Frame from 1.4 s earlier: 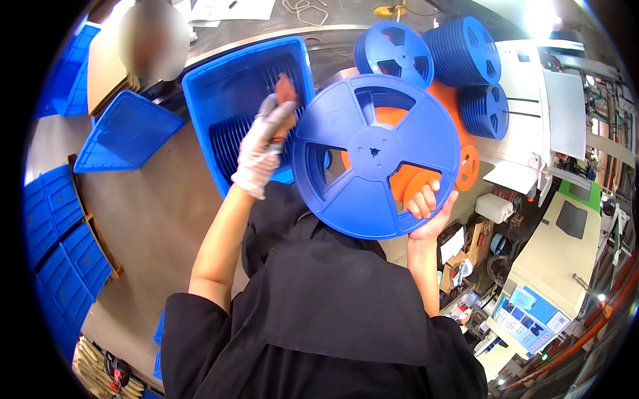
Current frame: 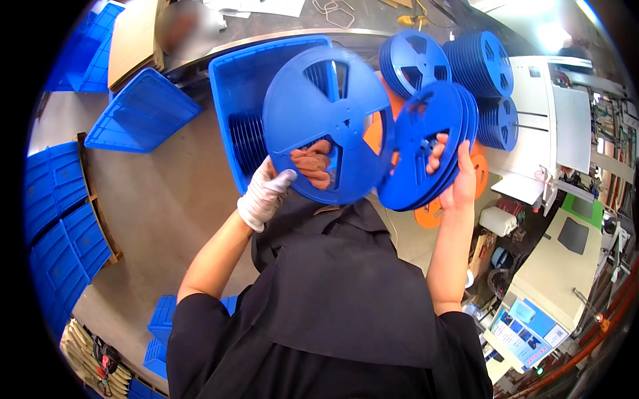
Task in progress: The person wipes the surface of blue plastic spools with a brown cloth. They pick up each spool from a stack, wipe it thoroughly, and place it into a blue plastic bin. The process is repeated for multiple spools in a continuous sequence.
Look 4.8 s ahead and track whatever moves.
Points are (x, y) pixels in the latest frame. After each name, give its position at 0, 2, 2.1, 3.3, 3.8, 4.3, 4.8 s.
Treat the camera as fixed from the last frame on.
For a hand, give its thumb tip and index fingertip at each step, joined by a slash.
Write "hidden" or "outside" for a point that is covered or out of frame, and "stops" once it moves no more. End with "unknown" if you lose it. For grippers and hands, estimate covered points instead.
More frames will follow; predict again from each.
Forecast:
brown cloth: (312, 163) (291, 114) (295, 111) (311, 151) (282, 159) (282, 134) (287, 113)
blue plastic spool: (423, 146) (423, 142) (419, 139) (357, 132) (309, 123) (284, 114) (286, 99)
blue plastic spool: hidden hidden hidden hidden (422, 156) (418, 173) (427, 180)
left hand: (297, 172)/(299, 151) (277, 113)/(283, 108) (283, 112)/(288, 107) (296, 188)/(309, 170) (255, 166)/(264, 154) (272, 136)/(273, 134) (287, 114)/(286, 112)
right hand: (468, 142)/(442, 138) (477, 186)/(457, 169) (477, 186)/(457, 168) (457, 137)/(417, 123) (466, 167)/(446, 159) (461, 183)/(443, 177) (463, 192)/(447, 185)

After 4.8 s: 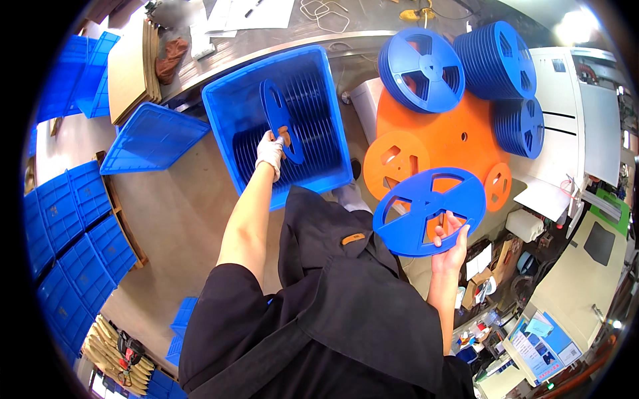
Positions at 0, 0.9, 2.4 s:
brown cloth: (284, 136) (365, 178) (293, 239)
blue plastic spool: (429, 210) (352, 199) (331, 180)
left hand: (284, 137)/(283, 135) (339, 209)/(351, 185) (280, 231)/(286, 220)
right hand: (469, 226)/(452, 217) (432, 232)/(406, 237) (460, 230)/(439, 202)

